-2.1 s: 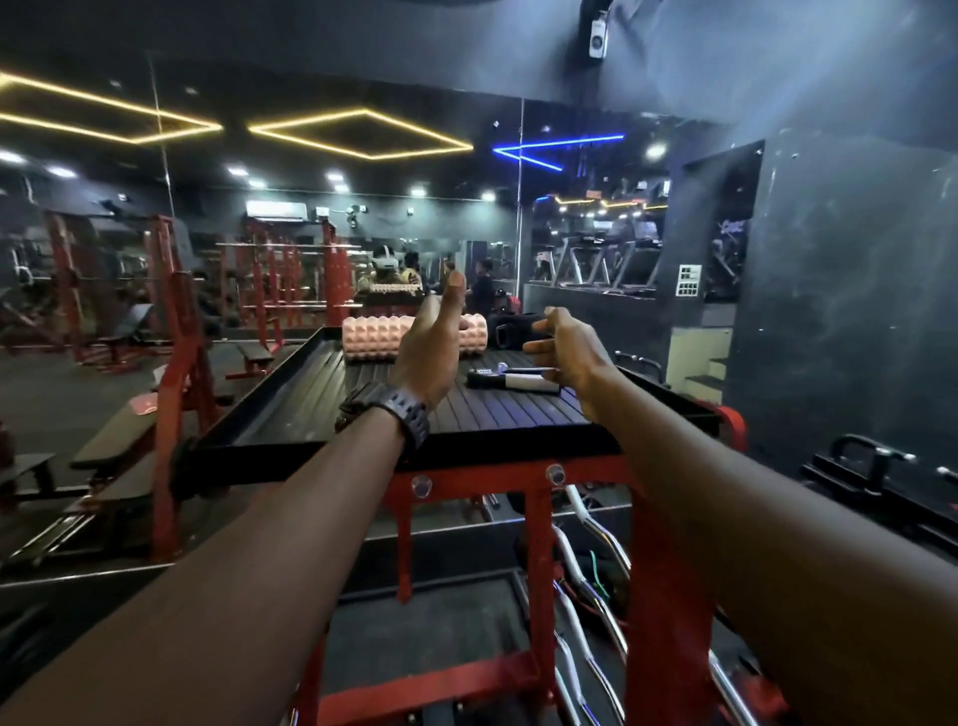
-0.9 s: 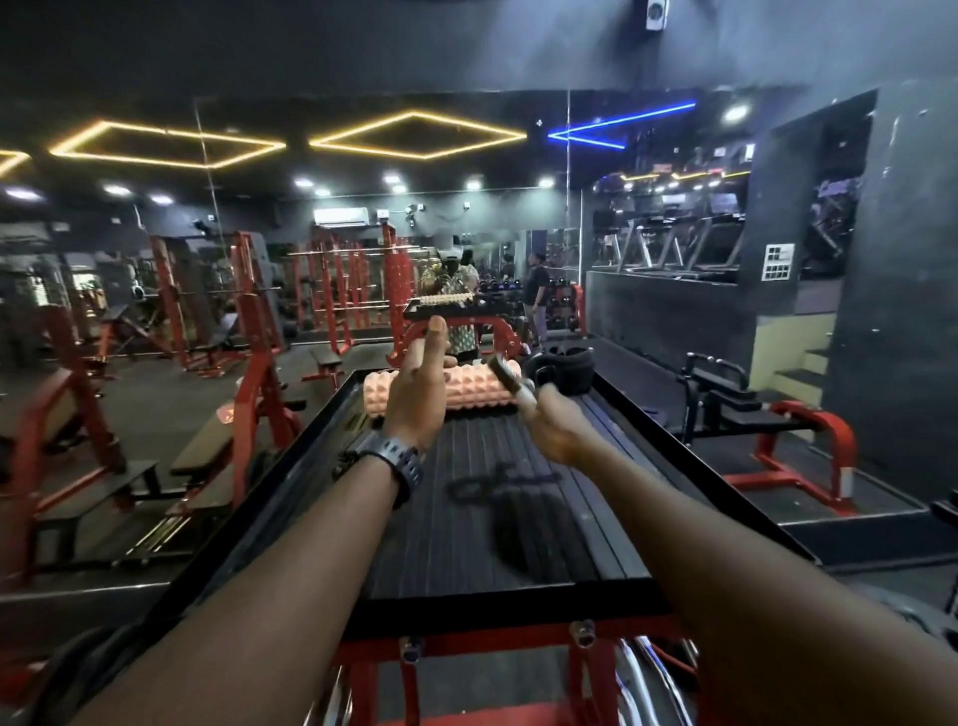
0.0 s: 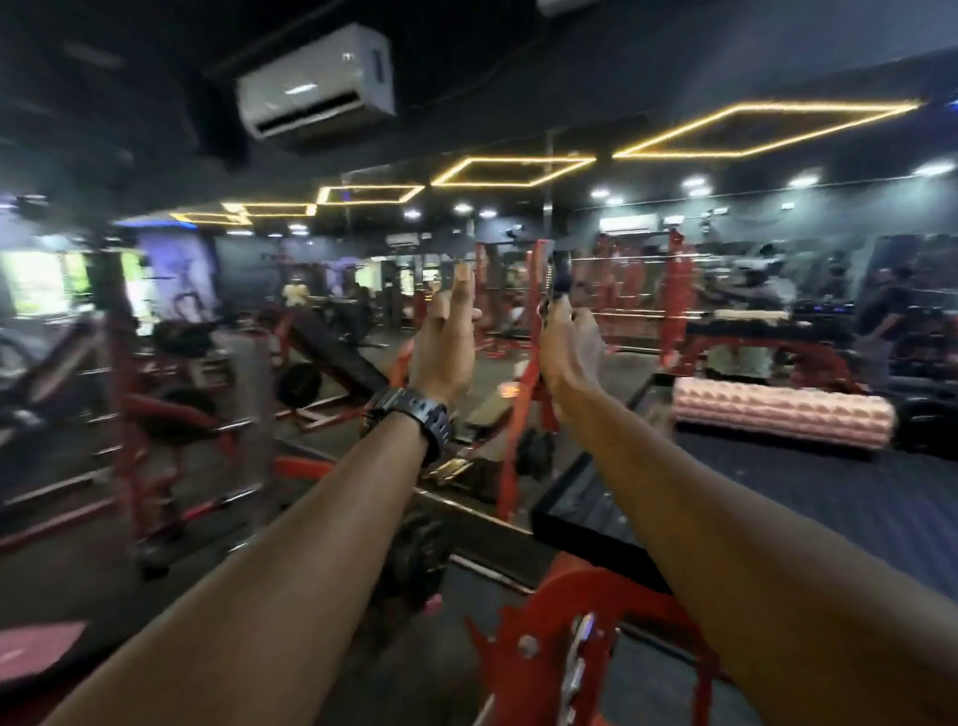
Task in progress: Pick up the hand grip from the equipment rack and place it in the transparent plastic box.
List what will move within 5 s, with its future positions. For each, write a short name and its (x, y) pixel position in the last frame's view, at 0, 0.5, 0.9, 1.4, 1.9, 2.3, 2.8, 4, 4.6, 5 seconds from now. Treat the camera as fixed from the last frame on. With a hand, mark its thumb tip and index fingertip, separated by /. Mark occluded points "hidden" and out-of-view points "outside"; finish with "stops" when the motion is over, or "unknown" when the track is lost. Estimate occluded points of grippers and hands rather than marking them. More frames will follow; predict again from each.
black and grey hand grip: (557, 302) (41, 413) outside outside outside outside outside outside outside outside
left hand: (452, 258)/(474, 296) outside unknown
right hand: (551, 299)/(538, 317) (17, 410)/(20, 438) outside outside outside outside outside outside outside outside

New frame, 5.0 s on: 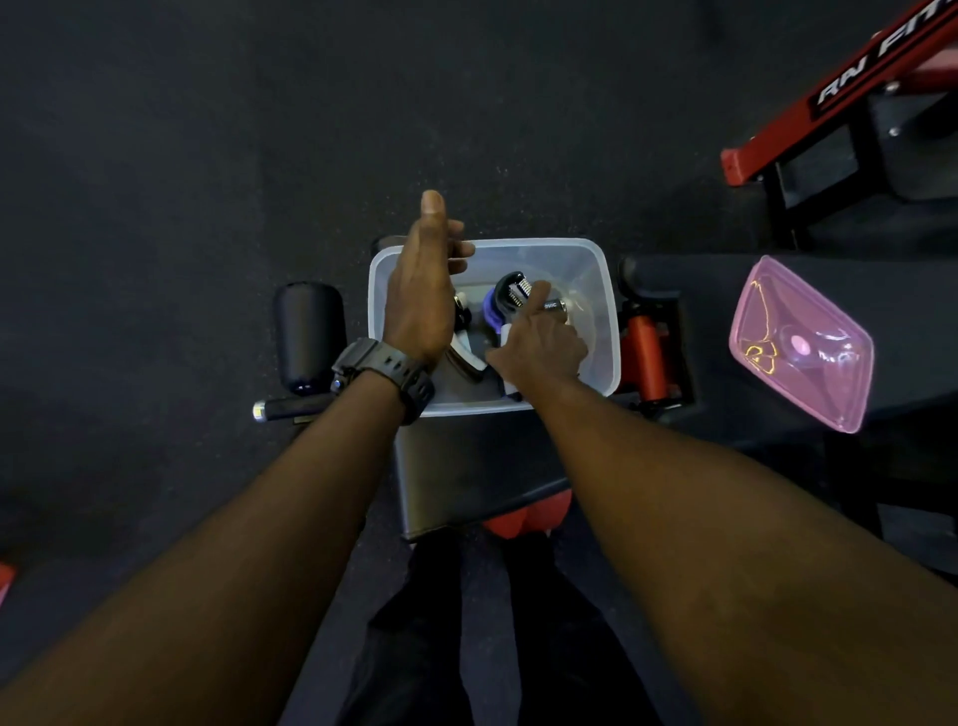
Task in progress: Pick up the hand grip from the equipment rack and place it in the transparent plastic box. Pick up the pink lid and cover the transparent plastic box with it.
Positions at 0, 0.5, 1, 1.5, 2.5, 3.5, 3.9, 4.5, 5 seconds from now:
pink plastic lid: (801, 346) (801, 346) (801, 346) (801, 346) (801, 346) (839, 331) (819, 309) (511, 349) (502, 318)
left hand: (429, 197)/(474, 231) (440, 206)/(480, 238) (474, 214)/(484, 253) (508, 232)/(514, 265) outside/(899, 315) (858, 207)/(781, 254) (768, 263)/(785, 239) (412, 318)/(365, 311) (424, 310)/(381, 293)
right hand: (496, 349)/(546, 285) (501, 352)/(549, 289) (541, 227)/(515, 264) (591, 235)/(555, 267) outside/(922, 363) outside/(913, 358) (896, 352)/(890, 346) (619, 326)/(631, 296) (568, 302)/(614, 265)

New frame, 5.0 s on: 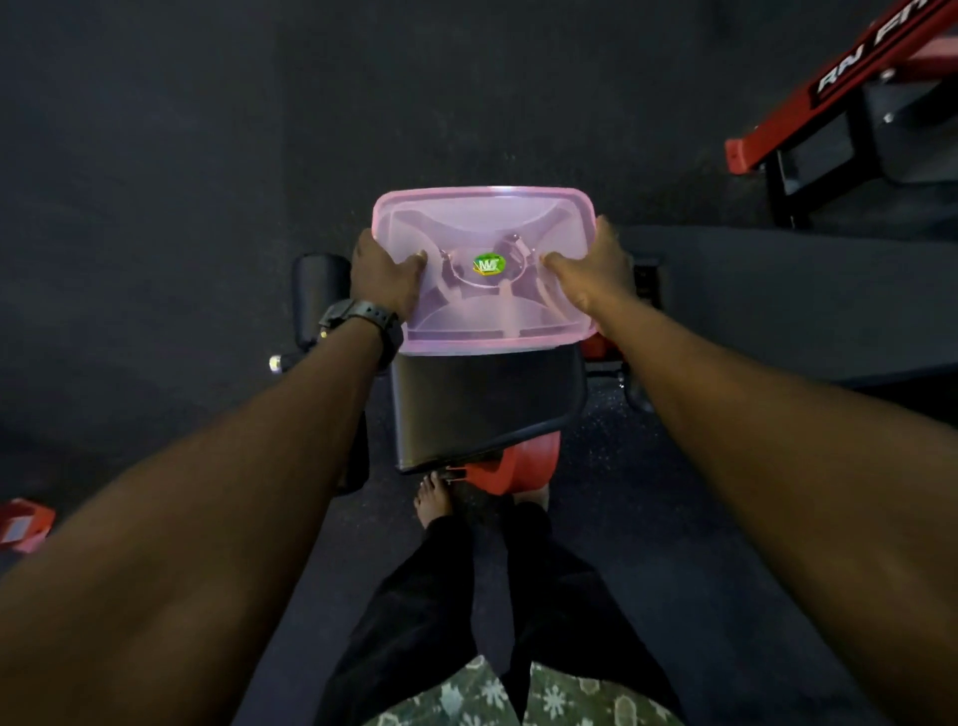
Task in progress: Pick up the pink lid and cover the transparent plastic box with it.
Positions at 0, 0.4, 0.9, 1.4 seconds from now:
left hand: (417, 257)/(382, 244) (406, 262)/(382, 246) (413, 266)/(360, 239) (474, 213)/(439, 182)
right hand: (544, 254)/(589, 224) (535, 256)/(582, 228) (527, 268)/(589, 229) (515, 199)/(545, 180)

